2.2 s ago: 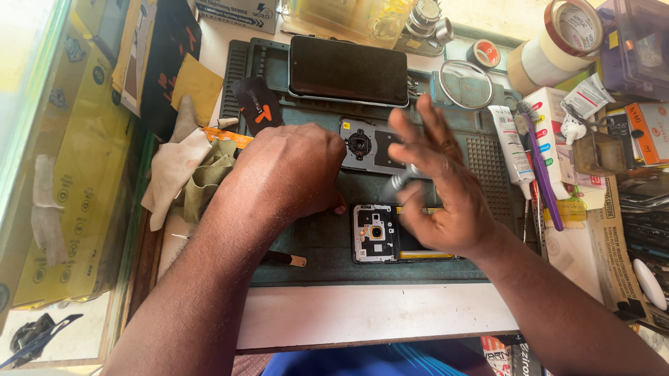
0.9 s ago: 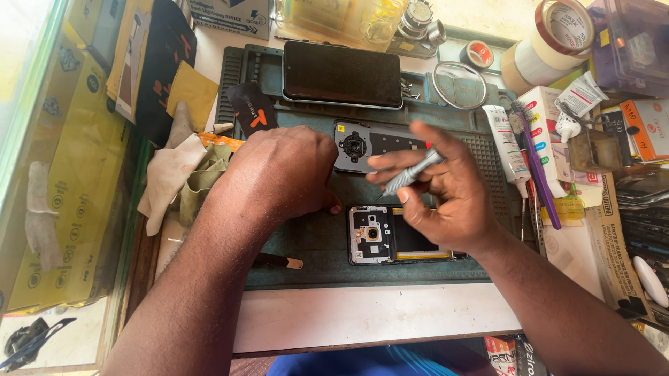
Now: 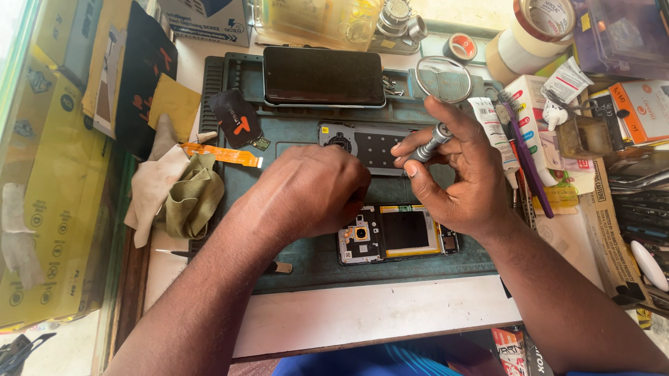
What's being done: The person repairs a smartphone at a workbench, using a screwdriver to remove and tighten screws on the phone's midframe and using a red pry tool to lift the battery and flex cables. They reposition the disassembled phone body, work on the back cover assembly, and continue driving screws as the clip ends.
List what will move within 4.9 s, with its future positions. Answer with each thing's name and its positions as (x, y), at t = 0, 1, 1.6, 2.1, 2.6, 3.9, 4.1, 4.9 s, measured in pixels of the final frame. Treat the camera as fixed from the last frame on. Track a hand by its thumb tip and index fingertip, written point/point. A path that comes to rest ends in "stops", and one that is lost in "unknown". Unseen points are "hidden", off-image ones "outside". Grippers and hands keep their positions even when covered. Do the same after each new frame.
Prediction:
silver precision screwdriver: (428, 149) (382, 180) (382, 182) (377, 189) (372, 191) (371, 182) (374, 181) (382, 179)
left hand: (356, 196)/(347, 196) (330, 208)/(314, 185) (332, 212)/(314, 185) (333, 212)/(311, 188) (332, 213)/(312, 194) (335, 212)/(318, 186) (335, 211)/(322, 184) (332, 213)/(315, 190)
right hand: (411, 165)/(432, 99) (372, 200)/(379, 146) (372, 199)/(376, 147) (358, 213)/(373, 161) (361, 220)/(362, 170) (373, 188)/(363, 149) (371, 195)/(367, 151) (379, 199)/(381, 133)

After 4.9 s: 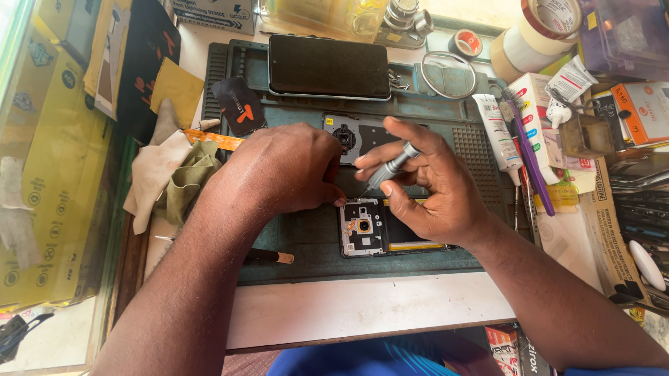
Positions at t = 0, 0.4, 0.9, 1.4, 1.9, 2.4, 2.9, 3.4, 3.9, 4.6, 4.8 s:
silver precision screwdriver: (390, 168) (402, 162) (419, 149) (430, 142) (412, 155) (393, 167) (375, 179) (367, 181) (357, 186) (368, 182) (364, 180)
left hand: (337, 203)/(320, 180) (344, 194)/(345, 188) (361, 198)/(353, 190) (355, 178)/(347, 170) (340, 176)/(328, 169) (336, 195)/(324, 175) (331, 196)/(318, 172) (327, 199)/(314, 179) stops
right hand: (385, 189)/(391, 120) (394, 178)/(406, 113) (407, 164)/(429, 99) (415, 159)/(446, 94) (397, 176)/(418, 109) (382, 181)/(395, 131) (367, 196)/(376, 146) (345, 207)/(362, 155) (346, 207)/(345, 165) (345, 206)/(358, 155) (346, 201)/(354, 153)

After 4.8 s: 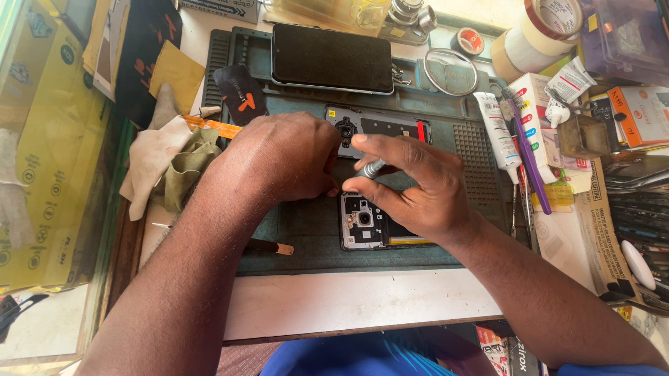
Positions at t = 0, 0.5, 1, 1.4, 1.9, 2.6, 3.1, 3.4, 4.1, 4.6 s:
right hand: (350, 191)/(361, 141) (354, 186)/(366, 129) (354, 191)/(355, 146) (363, 178)/(363, 122) (359, 195)/(360, 141) (363, 186)/(355, 147) (396, 168)/(359, 127) (396, 167)/(360, 128) (399, 168)/(356, 130) (400, 167)/(363, 126)

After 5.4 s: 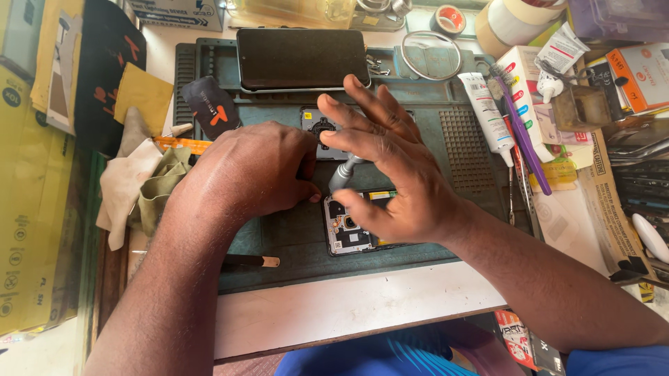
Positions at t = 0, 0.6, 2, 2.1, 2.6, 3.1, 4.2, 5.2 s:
silver precision screwdriver: (343, 173) (350, 178) (366, 204) (371, 215) hidden hidden (348, 175) (415, 101)
black tweezers with a tan end: (240, 260) (240, 260) (237, 129) (244, 88) (499, 164) (466, 142) stops
left hand: (314, 196)/(300, 173) (314, 196)/(304, 175) (251, 175)/(223, 169) (274, 132)/(235, 126) (501, 139)/(510, 132) (501, 65)/(500, 20) (284, 178)/(258, 160) (300, 190)/(275, 168)
right hand: (350, 187)/(332, 145) (378, 175)/(330, 142) (345, 234)/(355, 172) (341, 237)/(355, 181) (359, 243)/(364, 216) (359, 234)/(361, 181) (347, 198)/(336, 123) (406, 103)/(413, 94)

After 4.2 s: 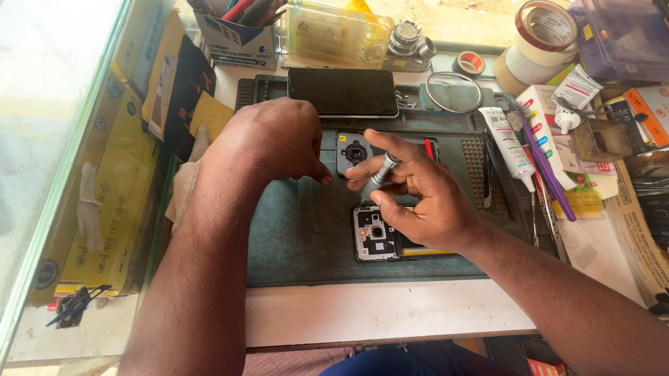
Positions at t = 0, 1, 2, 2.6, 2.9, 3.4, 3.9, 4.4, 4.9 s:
silver precision screwdriver: (378, 178) (438, 124) (407, 185) (405, 218) (403, 220) (412, 233) (414, 229) (417, 240) (417, 241)
left hand: (322, 182)/(302, 168) (335, 195)/(315, 176) (346, 217)/(320, 181) (347, 216)/(323, 183) (348, 215)/(325, 183) stops
right hand: (377, 200)/(371, 133) (429, 125)/(436, 118) (395, 208)/(396, 150) (396, 243)/(391, 199) (393, 249)/(387, 203) (410, 266)/(406, 224) (408, 261)/(390, 217) (415, 262)/(400, 234) (422, 264)/(403, 244)

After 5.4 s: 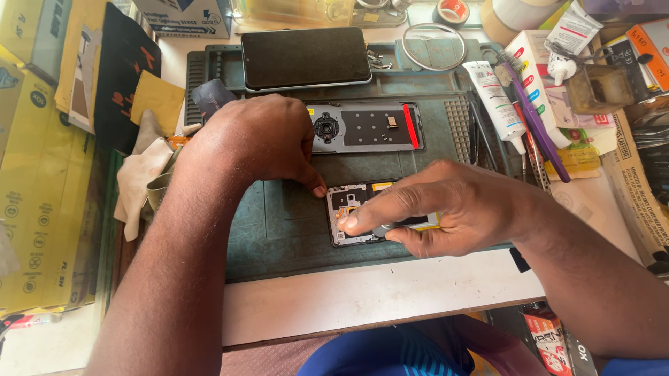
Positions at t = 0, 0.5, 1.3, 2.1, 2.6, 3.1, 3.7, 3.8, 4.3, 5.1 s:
silver precision screwdriver: (384, 229) (385, 219) (386, 216) (386, 212) (385, 212) (385, 211) (385, 215) (384, 213) (386, 208) (384, 231)
opened phone body with exposed midframe: (376, 205) (376, 205) (376, 205) (376, 205) (376, 205) (376, 205) (376, 205) (376, 205) (376, 205) (388, 197)
left hand: (318, 198)/(293, 164) (318, 197)/(293, 164) (318, 196)/(297, 167) (315, 194)/(296, 166) (316, 195)/(297, 167) (317, 194)/(296, 165) (313, 194)/(298, 166) (313, 193)/(298, 167) (315, 193)/(296, 166) (364, 263)/(367, 197)
right hand: (390, 243)/(360, 220) (386, 247)/(353, 208) (399, 216)/(347, 201) (406, 209)/(349, 194) (403, 205)/(342, 194) (396, 196)/(341, 188) (405, 212)/(352, 199) (391, 219)/(350, 197) (392, 216)/(350, 189) (396, 282)/(362, 228)

